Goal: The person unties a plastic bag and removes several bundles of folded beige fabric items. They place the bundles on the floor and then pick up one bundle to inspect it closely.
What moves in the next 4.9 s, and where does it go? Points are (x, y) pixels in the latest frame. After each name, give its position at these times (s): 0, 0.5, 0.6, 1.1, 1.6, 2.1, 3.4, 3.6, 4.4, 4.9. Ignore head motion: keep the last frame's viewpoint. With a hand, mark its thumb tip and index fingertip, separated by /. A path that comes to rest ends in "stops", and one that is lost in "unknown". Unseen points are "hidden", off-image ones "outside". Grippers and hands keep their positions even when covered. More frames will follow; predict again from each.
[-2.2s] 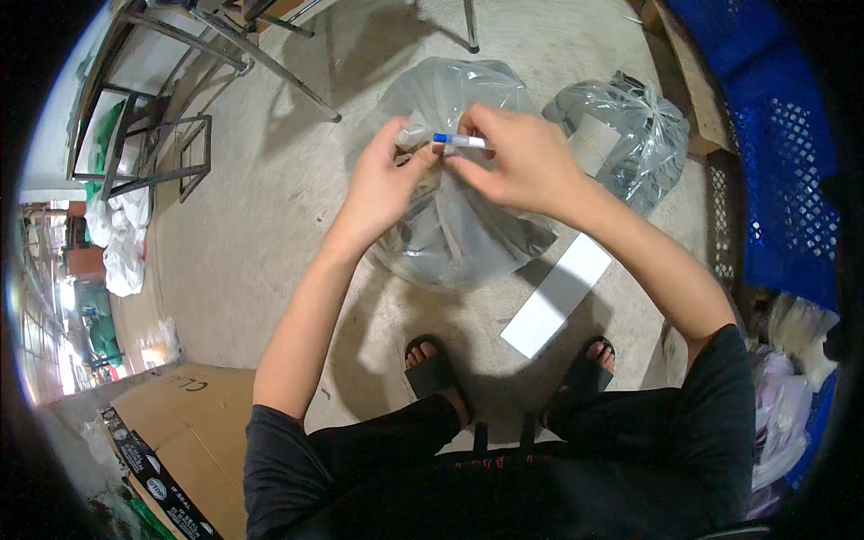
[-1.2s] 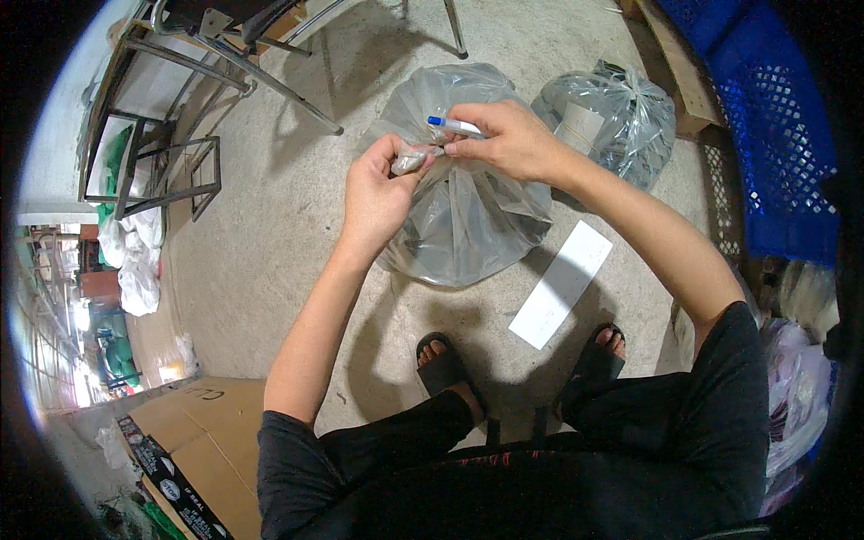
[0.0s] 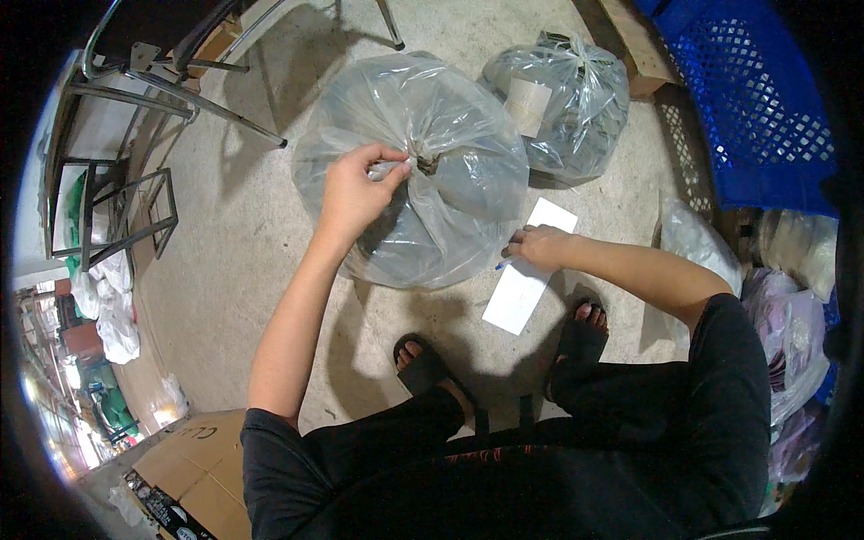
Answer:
left hand: (404, 168)/(399, 158) (412, 168)/(410, 153) (414, 170)/(413, 156) (417, 181)/(409, 166) (409, 177)/(406, 169) (410, 180)/(406, 164) (413, 172)/(409, 171) (412, 171)/(409, 169) (394, 139)/(402, 146) (399, 140)/(401, 143)
right hand: (524, 261)/(509, 253) (473, 164)/(486, 168) (451, 145)/(453, 145) (438, 179)/(451, 170) (407, 179)/(422, 179) (411, 180)/(417, 168) (430, 176)/(426, 159) (433, 177)/(426, 157) (417, 151)/(409, 129) (419, 144)/(410, 123)

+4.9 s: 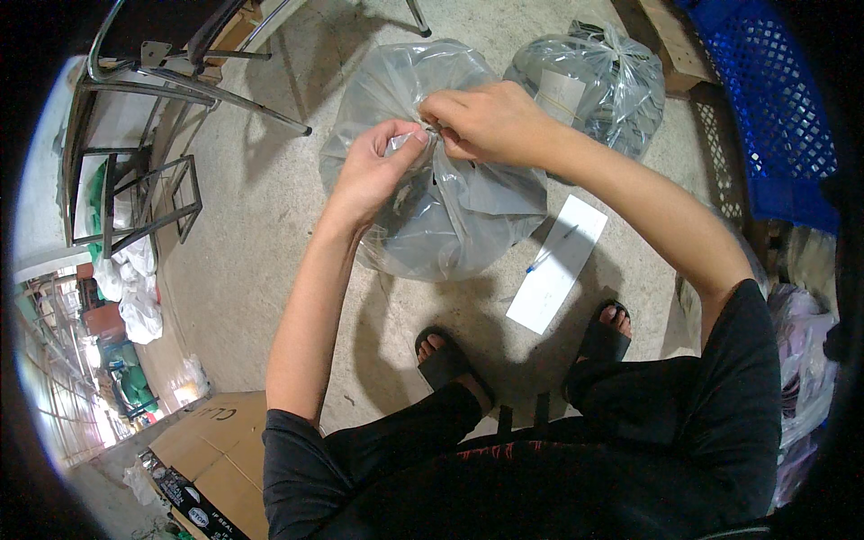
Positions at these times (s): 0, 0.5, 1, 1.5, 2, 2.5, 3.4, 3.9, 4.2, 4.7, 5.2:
left hand: (424, 134)/(427, 137) (420, 136)/(418, 133) (421, 141)/(423, 140) (406, 142)/(422, 145) (423, 150)/(408, 134) (418, 147)/(418, 135) (406, 145)/(415, 151) (429, 149)/(431, 151) (425, 144)/(429, 139) stops
right hand: (446, 139)/(436, 117) (440, 139)/(428, 107) (439, 144)/(425, 119) (433, 149)/(414, 126) (438, 138)/(436, 124) (451, 135)/(440, 125) (438, 173)/(449, 153) (445, 166)/(447, 150) (444, 160)/(448, 136) (441, 143)/(449, 131) (432, 145)/(449, 159)

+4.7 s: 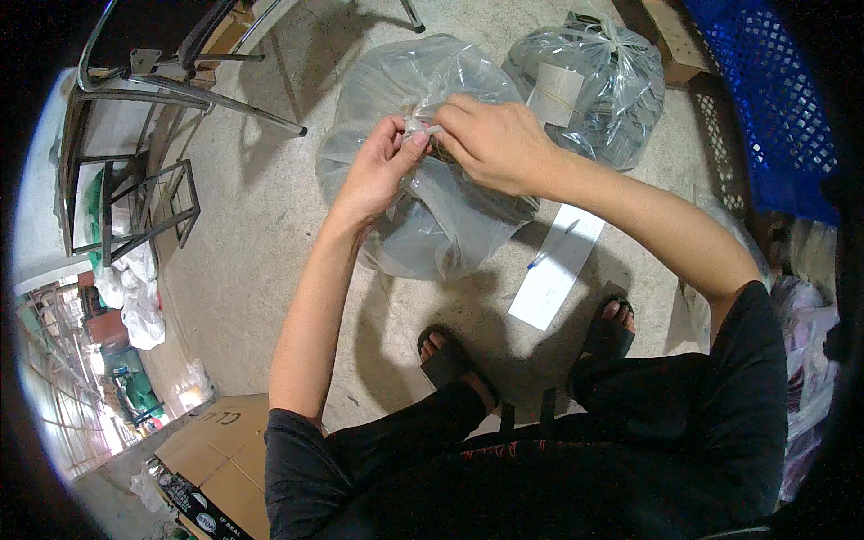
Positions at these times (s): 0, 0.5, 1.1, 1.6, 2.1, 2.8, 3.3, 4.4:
large translucent plastic bag of fabric bundles: (425, 159) (426, 159) (424, 156) (422, 155) (422, 149) (420, 143) (417, 144) (413, 136)
left hand: (425, 135)/(425, 130) (422, 137)/(426, 130) (417, 113)/(429, 123) (409, 106)/(426, 121) (406, 123)/(422, 116) (431, 134)/(426, 120) (422, 124)/(428, 129) (427, 120)/(433, 128)
right hand: (438, 141)/(446, 128) (428, 143)/(445, 157) (459, 146)/(442, 117) (432, 147)/(453, 140) (429, 122)/(455, 144) (438, 126)/(459, 149) (449, 146)/(455, 127) (458, 143)/(453, 121)

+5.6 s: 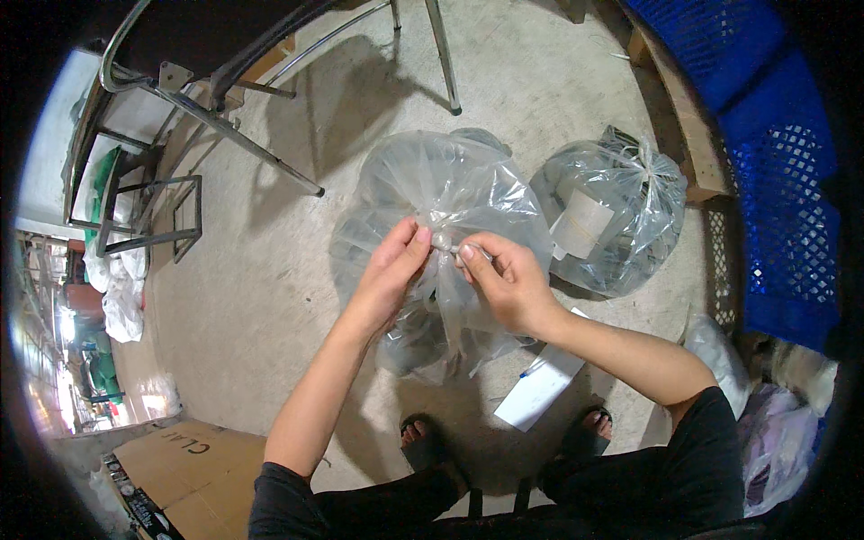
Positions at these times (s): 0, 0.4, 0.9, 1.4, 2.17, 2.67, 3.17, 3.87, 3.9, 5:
large translucent plastic bag of fabric bundles: (440, 251) (440, 250) (439, 247) (439, 245) (438, 258) (434, 270) (437, 278) (440, 278) (440, 279) (421, 296)
left hand: (428, 233)/(440, 224) (428, 236)/(441, 223) (409, 240)/(431, 234) (413, 237)/(429, 231) (429, 247)/(431, 236) (426, 254)/(427, 236) (419, 267)/(419, 240) (424, 249)/(415, 238) (424, 248)/(414, 238) (351, 350)/(366, 337)
right hand: (461, 251)/(454, 264) (458, 255)/(454, 249) (447, 258)/(441, 247) (446, 259)/(441, 247) (457, 262)/(450, 250) (476, 261)/(469, 233) (460, 265)/(467, 248) (467, 260)/(471, 236) (469, 259)/(476, 232) (396, 338)/(380, 342)

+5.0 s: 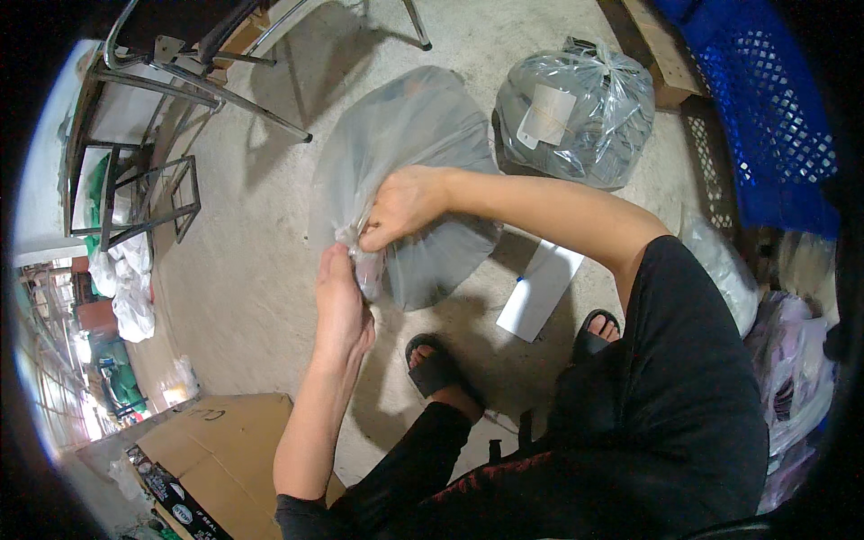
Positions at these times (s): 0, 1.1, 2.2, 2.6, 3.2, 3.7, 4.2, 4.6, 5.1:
large translucent plastic bag of fabric bundles: (402, 189) (426, 207) (397, 189) (356, 160) (388, 218) stops
left hand: (339, 244)/(354, 233) (409, 182)/(419, 168) (453, 385)/(482, 360) (370, 265)/(398, 243) (412, 190)/(407, 167) (413, 191)/(412, 163) (423, 186)/(414, 170) (427, 198)/(417, 176) (427, 189)/(420, 171)
right hand: (384, 236)/(369, 241) (435, 212)/(436, 180) (433, 199)/(430, 172) (429, 196)/(428, 174) (432, 188)/(438, 178) (428, 168)/(425, 172) (436, 206)/(433, 163) (438, 185)/(436, 168) (435, 164)/(442, 157)

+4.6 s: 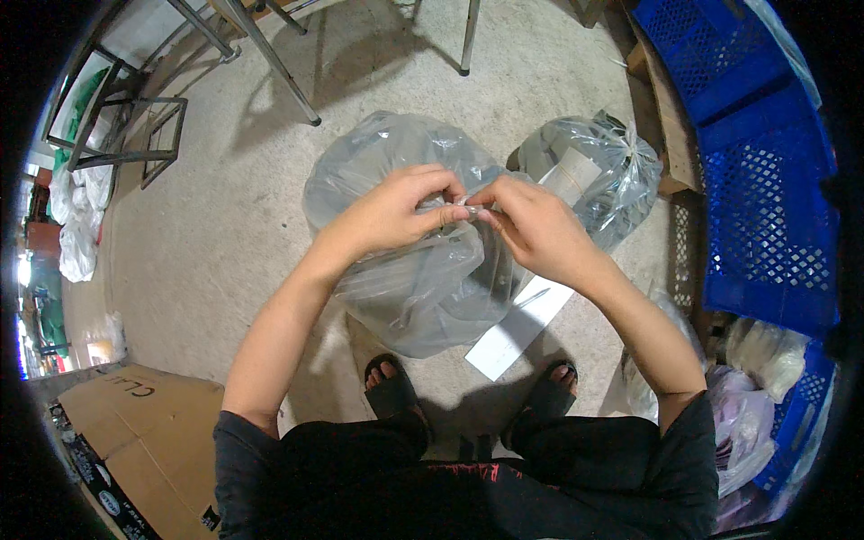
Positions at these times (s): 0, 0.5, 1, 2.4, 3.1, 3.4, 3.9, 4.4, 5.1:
large translucent plastic bag of fabric bundles: (416, 232) (418, 231) (419, 233) (421, 232) (422, 223) (419, 216) (421, 210) stops
left hand: (461, 226)/(455, 202) (464, 218)/(461, 198) (469, 219)/(467, 205) (451, 233)/(466, 218) (450, 217)/(459, 202) (444, 219)/(452, 202) (419, 203)/(418, 176) (429, 208)/(437, 183) (419, 211)/(440, 189)
right hand: (481, 219)/(483, 201) (480, 196)/(483, 191) (476, 217)/(492, 207) (481, 238)/(497, 228) (475, 213)/(487, 238) (467, 211)/(478, 238) (462, 198)/(473, 213) (461, 209)/(465, 220) (476, 219)/(462, 205)

